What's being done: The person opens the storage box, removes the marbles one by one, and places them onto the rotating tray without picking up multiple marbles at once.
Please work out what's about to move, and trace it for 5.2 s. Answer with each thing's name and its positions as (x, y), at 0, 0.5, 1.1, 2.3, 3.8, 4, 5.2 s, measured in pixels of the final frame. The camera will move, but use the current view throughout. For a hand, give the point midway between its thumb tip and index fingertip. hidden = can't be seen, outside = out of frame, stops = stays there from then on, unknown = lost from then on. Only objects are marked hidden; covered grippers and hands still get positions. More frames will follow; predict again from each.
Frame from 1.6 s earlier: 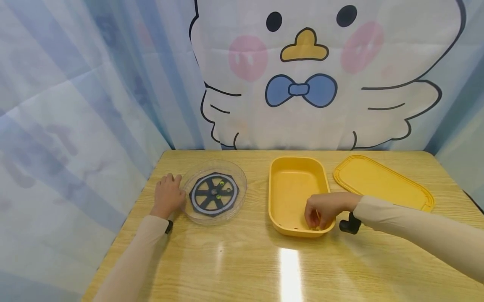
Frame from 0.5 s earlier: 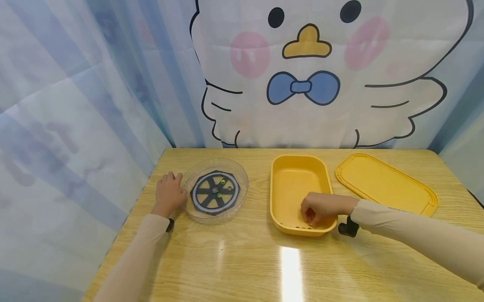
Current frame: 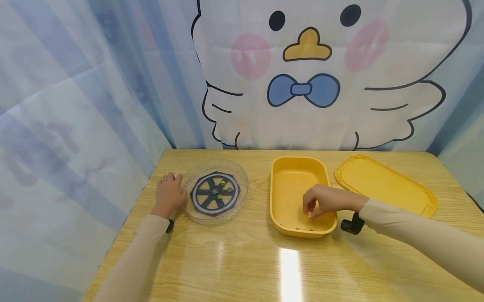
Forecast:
yellow marble: (309, 215) (296, 182) (249, 166) (220, 173) (220, 176) (224, 179) (224, 179)
right hand: (308, 216) (295, 185) (249, 168) (221, 174) (217, 174) (219, 170) (303, 213)

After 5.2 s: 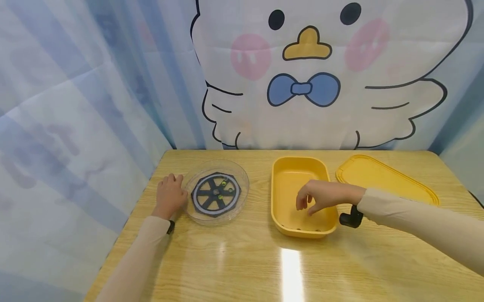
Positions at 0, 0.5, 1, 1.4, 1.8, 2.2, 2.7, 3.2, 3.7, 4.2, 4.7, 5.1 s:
yellow marble: hidden hidden hidden hidden (303, 223) (303, 217) (307, 198) (279, 177) (239, 173) (229, 176) (229, 181) (229, 183)
right hand: (304, 213) (317, 228) (312, 230) (306, 227) (305, 226) (303, 219) (306, 200) (280, 178) (241, 174) (231, 177) (232, 182) (232, 182)

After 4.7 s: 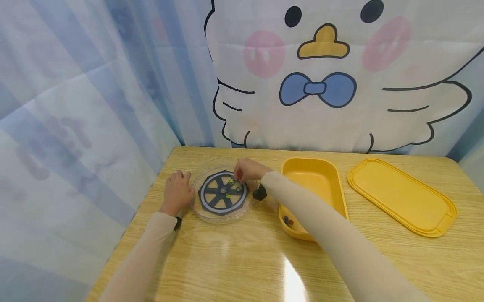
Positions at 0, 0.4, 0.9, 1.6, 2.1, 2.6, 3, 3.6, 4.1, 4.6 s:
right hand: (240, 181) (241, 182) (245, 175) (285, 197) (296, 216) (294, 222) (294, 224) (296, 224) (298, 221) (298, 217)

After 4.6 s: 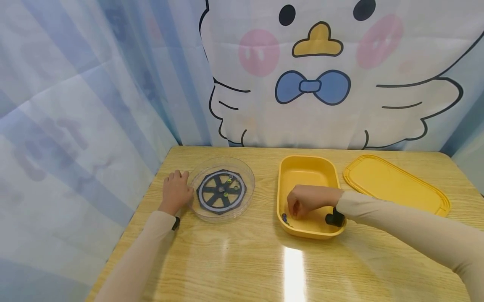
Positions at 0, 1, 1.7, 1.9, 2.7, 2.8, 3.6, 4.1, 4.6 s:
reddish-brown marble: (293, 214) (238, 172) (216, 176) (214, 177) stops
right hand: (294, 214) (240, 174) (217, 176) (215, 178) (215, 181) (215, 181) (223, 170) (259, 179) (286, 198)

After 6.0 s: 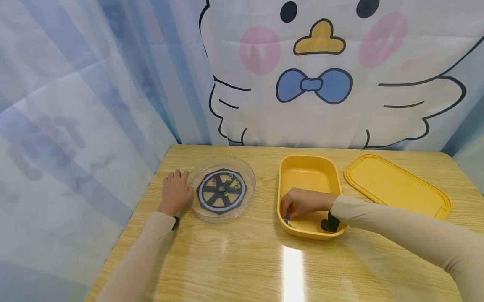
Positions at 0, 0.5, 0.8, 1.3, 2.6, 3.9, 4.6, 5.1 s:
blue marble: (287, 217) (289, 208) (288, 199) (264, 180) (215, 197) (219, 201) stops
right hand: (286, 218) (288, 210) (287, 201) (264, 182) (217, 198) (221, 198) (261, 195) (289, 213)

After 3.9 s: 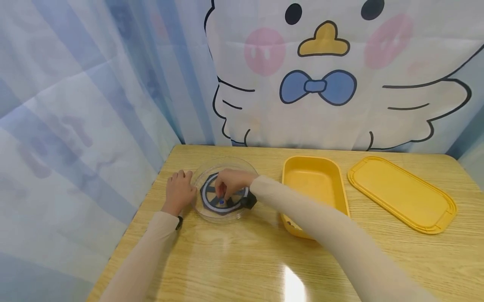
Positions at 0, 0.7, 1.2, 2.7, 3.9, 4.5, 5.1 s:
blue marble: (290, 223) (290, 223) (290, 223) (293, 223) (294, 214) (269, 180) (220, 187)
right hand: (224, 198) (265, 196) (292, 214) (293, 224) (292, 215) (268, 183) (221, 187)

